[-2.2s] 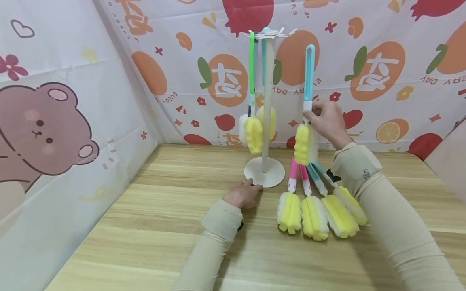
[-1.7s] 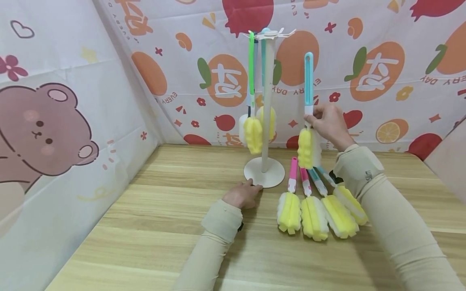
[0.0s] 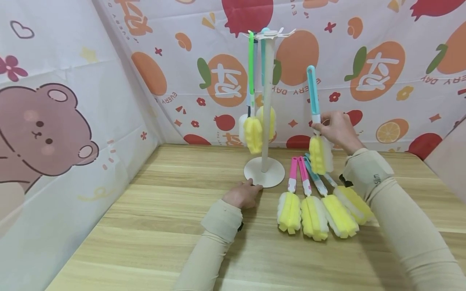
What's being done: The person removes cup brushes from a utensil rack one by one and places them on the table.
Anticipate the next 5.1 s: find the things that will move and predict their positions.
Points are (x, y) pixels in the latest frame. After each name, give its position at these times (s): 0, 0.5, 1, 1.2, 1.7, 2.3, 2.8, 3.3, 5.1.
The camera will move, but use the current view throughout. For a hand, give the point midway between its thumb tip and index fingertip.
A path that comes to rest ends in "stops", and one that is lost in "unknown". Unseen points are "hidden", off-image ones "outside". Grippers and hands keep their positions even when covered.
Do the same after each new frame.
teal-handled sponge cup brush: (317, 122) (320, 125) (322, 129) (323, 131) (328, 136) (332, 141) (335, 145) (339, 150) hidden
right hand: (303, 125) (307, 128) (309, 132) (311, 133) (315, 137) (319, 142) (321, 147) (327, 152) unknown

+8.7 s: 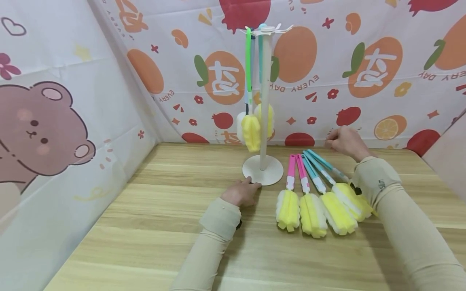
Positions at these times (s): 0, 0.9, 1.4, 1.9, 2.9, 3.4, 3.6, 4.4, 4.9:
right hand: (314, 143) (300, 135) (297, 129) (292, 126) (274, 122) (268, 119) (265, 118) (252, 109) (241, 103)

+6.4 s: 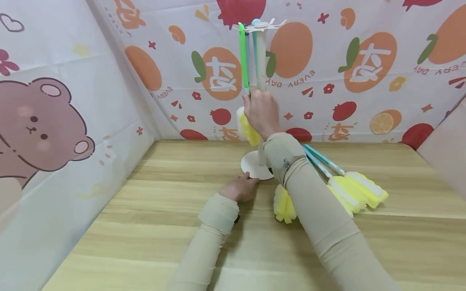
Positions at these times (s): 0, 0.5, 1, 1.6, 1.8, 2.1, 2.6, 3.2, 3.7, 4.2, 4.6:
green-handled sponge cup brush: (247, 90) (248, 91) (248, 91) (249, 90) (249, 90) (247, 88) (245, 85) (250, 86) (255, 95) (269, 93) (275, 95)
right hand: (232, 95) (234, 98) (235, 97) (235, 96) (235, 97) (233, 95) (231, 90) (236, 94) (242, 104) (254, 99) (260, 101)

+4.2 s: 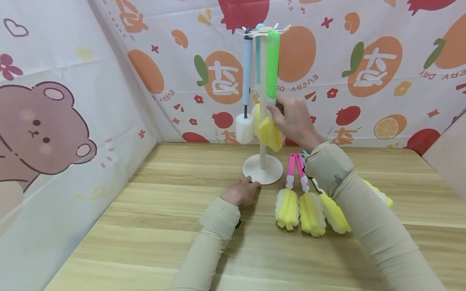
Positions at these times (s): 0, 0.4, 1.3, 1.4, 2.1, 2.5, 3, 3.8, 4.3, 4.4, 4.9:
green-handled sponge cup brush: (272, 98) (278, 100) (288, 105) (288, 105) (291, 110) (291, 114) (291, 126) (292, 143) (294, 150) (294, 150) (295, 156)
right hand: (256, 103) (262, 106) (271, 111) (271, 111) (274, 119) (275, 121) (278, 126) (280, 136) (282, 142) (282, 143) (281, 147)

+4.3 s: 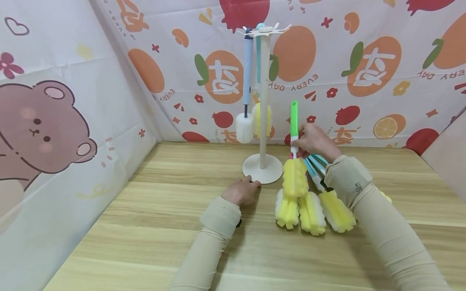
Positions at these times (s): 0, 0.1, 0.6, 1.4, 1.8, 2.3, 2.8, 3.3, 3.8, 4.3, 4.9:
green-handled sponge cup brush: (294, 149) (294, 150) (295, 155) (297, 162) (298, 172) (300, 179) (301, 184) stops
right hand: (282, 142) (282, 142) (281, 146) (283, 154) (285, 159) (284, 172) (285, 177) (286, 176) (282, 157) (280, 140) (277, 122)

